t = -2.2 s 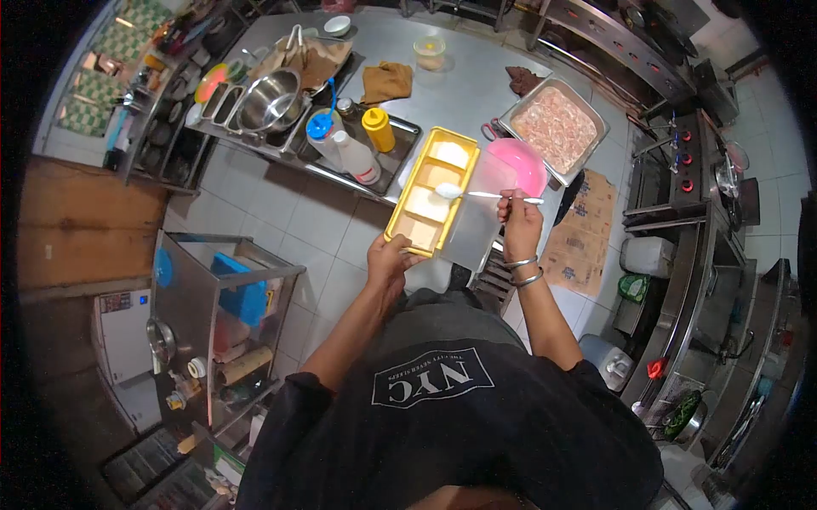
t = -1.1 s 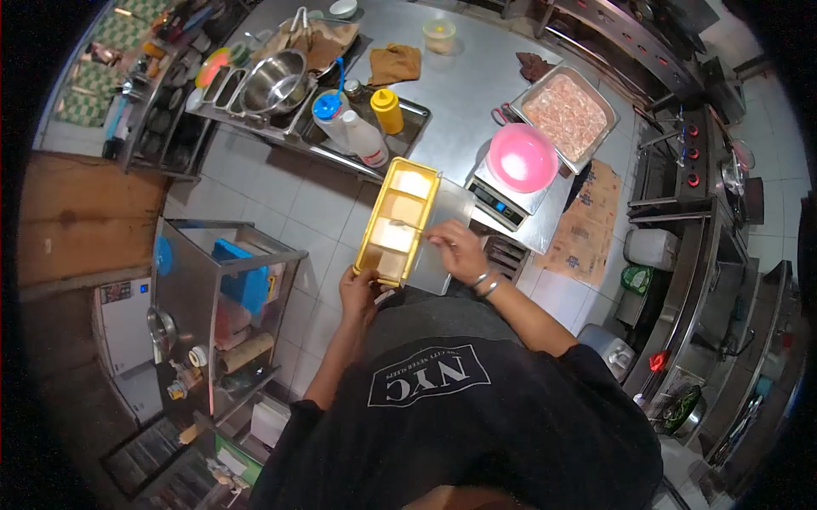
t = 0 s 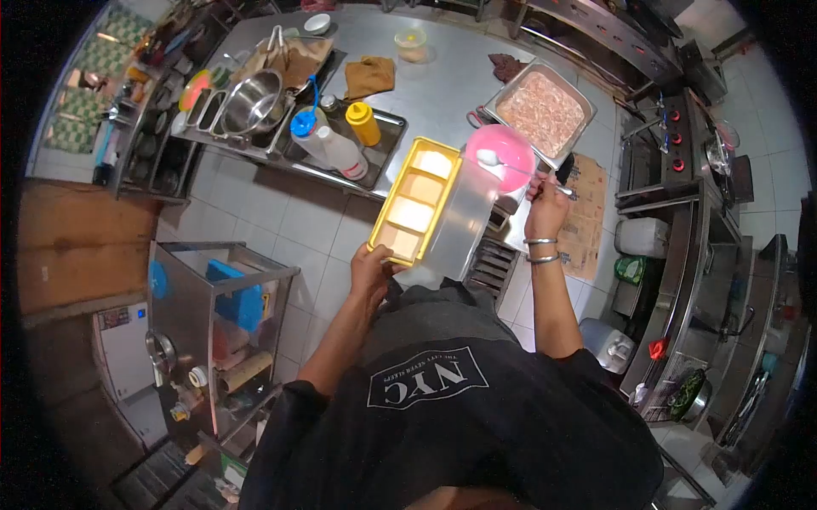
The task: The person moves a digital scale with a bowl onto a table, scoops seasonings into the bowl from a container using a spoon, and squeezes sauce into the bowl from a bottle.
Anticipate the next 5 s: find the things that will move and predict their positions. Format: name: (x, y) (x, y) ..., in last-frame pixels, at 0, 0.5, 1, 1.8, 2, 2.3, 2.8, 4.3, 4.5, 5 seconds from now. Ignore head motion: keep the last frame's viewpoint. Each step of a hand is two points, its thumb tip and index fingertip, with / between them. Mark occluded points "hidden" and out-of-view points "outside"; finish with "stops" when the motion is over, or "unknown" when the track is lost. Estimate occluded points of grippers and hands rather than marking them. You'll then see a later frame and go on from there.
yellow seasoning container with clear lid: (416, 203) (379, 231) (384, 229) (421, 199) (397, 217) (371, 235) (373, 237) (381, 225) (374, 230) (376, 231)
metal spoon: (523, 173) (474, 196) (411, 238) (527, 168) (519, 171) (475, 197) (398, 246) (536, 177) (531, 178) (528, 178)
left hand: (388, 250)/(388, 242) (358, 281)/(357, 275) (360, 279)/(359, 272) (392, 248)/(393, 237) (372, 267)/(371, 260) (353, 284)/(353, 279) (350, 285)/(349, 281) (360, 276)/(361, 267) (354, 280)/(356, 271) (354, 281)/(355, 271)
right hand: (548, 175)/(532, 174) (492, 201)/(486, 198) (422, 232)/(417, 240) (554, 173)/(537, 171) (540, 172)/(528, 174) (490, 200)/(483, 197) (409, 238)/(403, 246) (558, 182)/(543, 182) stops

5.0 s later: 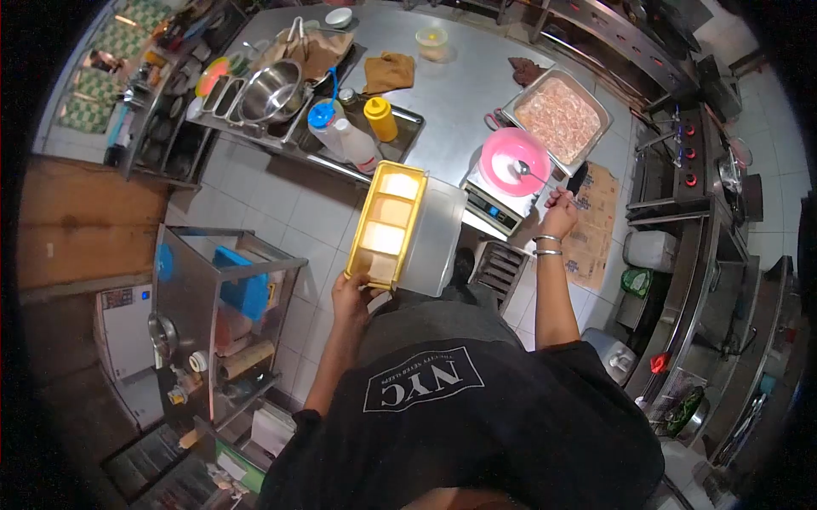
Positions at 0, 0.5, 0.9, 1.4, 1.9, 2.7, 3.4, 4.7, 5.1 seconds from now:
yellow seasoning container with clear lid: (388, 226) (392, 222) (371, 238) (366, 242) (367, 240) (387, 217) (396, 218) (409, 210) (409, 206)
metal spoon: (543, 182) (431, 224) hidden hidden hidden (390, 264) (388, 270) (424, 248) (503, 204)
left hand: (363, 275)/(365, 265) (366, 272)/(367, 262) (349, 288)/(350, 277) (345, 293)/(347, 283) (348, 291)/(349, 283) (362, 270)/(361, 262) (362, 271)/(363, 259) (380, 262)/(378, 255) (381, 259)/(381, 248)
right hand: (569, 191)/(553, 188) (465, 224)/(457, 225) (516, 229)/(515, 224) (484, 242)/(494, 215) (484, 240)/(496, 211) (408, 271)/(401, 263) (407, 290)/(394, 281) (444, 238)/(433, 245) (526, 207)/(512, 208)

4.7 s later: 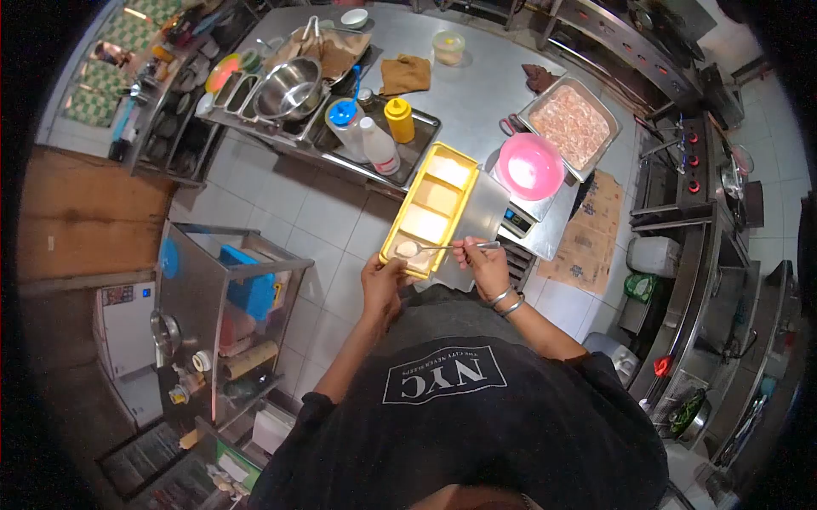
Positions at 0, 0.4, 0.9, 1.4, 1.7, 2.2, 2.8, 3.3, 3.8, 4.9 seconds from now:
yellow seasoning container with clear lid: (431, 210) (430, 206) (397, 225) (406, 226) (396, 228) (405, 228) (412, 225) (421, 217) (425, 222) (398, 235)
metal spoon: (447, 247) (524, 207) (558, 184) (401, 270) (395, 273) (399, 269) (423, 259) (463, 239) (563, 186) (405, 274)
left hand: (402, 261)/(400, 254) (402, 258)/(402, 248) (374, 275)/(376, 267) (376, 277)/(375, 273) (366, 279)/(365, 272) (367, 276)/(367, 271) (380, 269)/(378, 263) (390, 266)/(390, 258) (394, 269)/(395, 261) (367, 285)/(367, 278)
right hand: (467, 238)/(455, 245) (547, 209)/(533, 210) (573, 191)/(568, 189) (426, 284)/(416, 278) (418, 294)/(403, 286) (421, 286)/(408, 279) (434, 251)/(428, 258) (488, 230)/(472, 236) (578, 189)/(568, 188) (423, 287)/(418, 283)

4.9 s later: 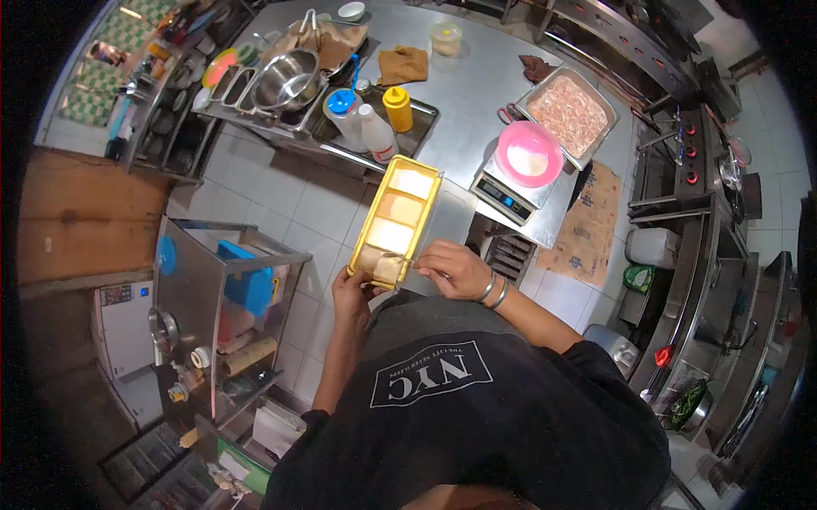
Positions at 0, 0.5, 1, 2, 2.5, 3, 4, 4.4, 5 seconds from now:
yellow seasoning container with clear lid: (397, 222) (403, 221) (407, 221) (416, 206) (414, 205) (402, 210) (404, 211) (411, 213) (421, 208)
metal spoon: (406, 259) (390, 257) (395, 262) (435, 235) (546, 178) (501, 184) (401, 254) (410, 247) (446, 230)
left hand: (367, 273)/(367, 265) (368, 271)/(368, 265) (373, 267)/(372, 261) (384, 253)/(383, 250) (383, 253)/(381, 246) (369, 259)/(369, 253) (372, 263)/(371, 257) (373, 262)/(373, 254) (388, 253)/(388, 253)
right hand: (424, 272)/(419, 267) (413, 278)/(403, 269) (419, 288)/(408, 279) (454, 223)/(443, 233) (568, 178)/(554, 179) (524, 193)/(514, 191) (420, 259)/(414, 254) (432, 244)/(428, 242) (461, 214)/(452, 225)

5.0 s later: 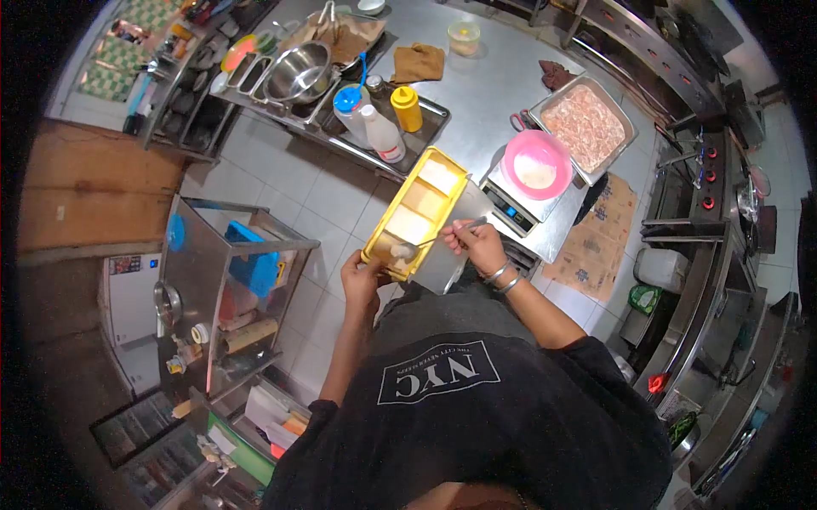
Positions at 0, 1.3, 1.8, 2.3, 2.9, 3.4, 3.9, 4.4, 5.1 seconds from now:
yellow seasoning container with clear lid: (417, 213) (387, 254) (344, 304) (327, 357) (347, 369) (381, 353) (398, 328) (387, 345) (324, 424)
metal spoon: (439, 237) (593, 182) (502, 270) (335, 409) (356, 397) (399, 370) (458, 317) (600, 189) hidden
left hand: (380, 255)/(380, 255) (382, 311)/(382, 300) (348, 356)/(348, 345) (331, 400)/(328, 391) (348, 408)/(345, 402) (375, 395)/(372, 390) (390, 376)/(387, 367) (385, 394)/(382, 383) (344, 451)/(342, 442)
right hand: (456, 223)/(446, 233) (610, 177)/(601, 181) (511, 256)/(510, 264) (354, 408)/(342, 410) (358, 394)/(360, 391) (399, 363)/(403, 365) (474, 301)/(466, 311) (613, 184)/(606, 183) (442, 344)/(444, 337)

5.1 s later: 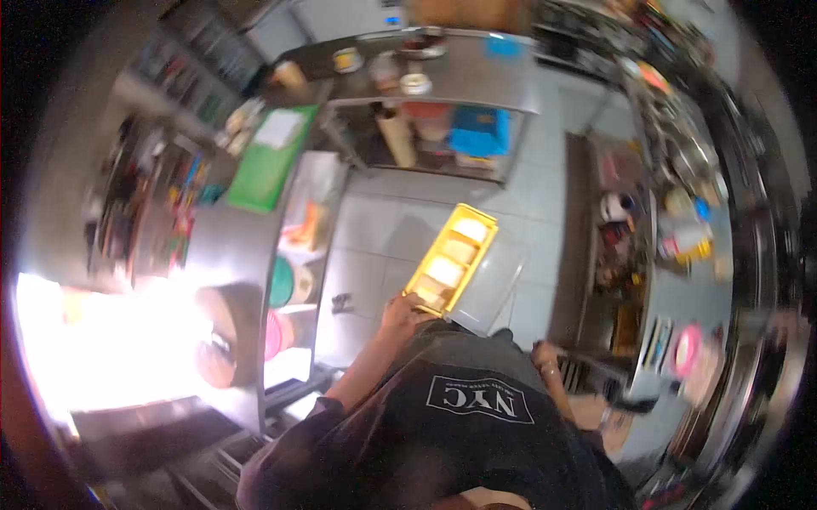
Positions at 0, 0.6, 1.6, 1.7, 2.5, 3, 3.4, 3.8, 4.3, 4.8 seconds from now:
yellow seasoning container with clear lid: (452, 260) (292, 238) (256, 217) (257, 218) (251, 213) (250, 208) (250, 203) (252, 207) (260, 184) (359, 186)
left hand: (421, 294)/(425, 287) (285, 282)/(291, 274) (276, 244)/(272, 242) (277, 241)/(273, 242) (262, 233)/(265, 235) (261, 229)/(262, 230) (261, 225)/(262, 224) (261, 229)/(264, 230) (260, 217)/(261, 214) (324, 226)/(332, 218)
right hand: (534, 345)/(537, 345) (479, 293)/(484, 295) (356, 164)/(362, 163) (329, 155)/(333, 152) (296, 143)/(286, 137) (293, 145)/(283, 141) (293, 145)/(285, 137) (294, 143)/(290, 128) (379, 127)/(384, 127) (383, 176)/(383, 176)

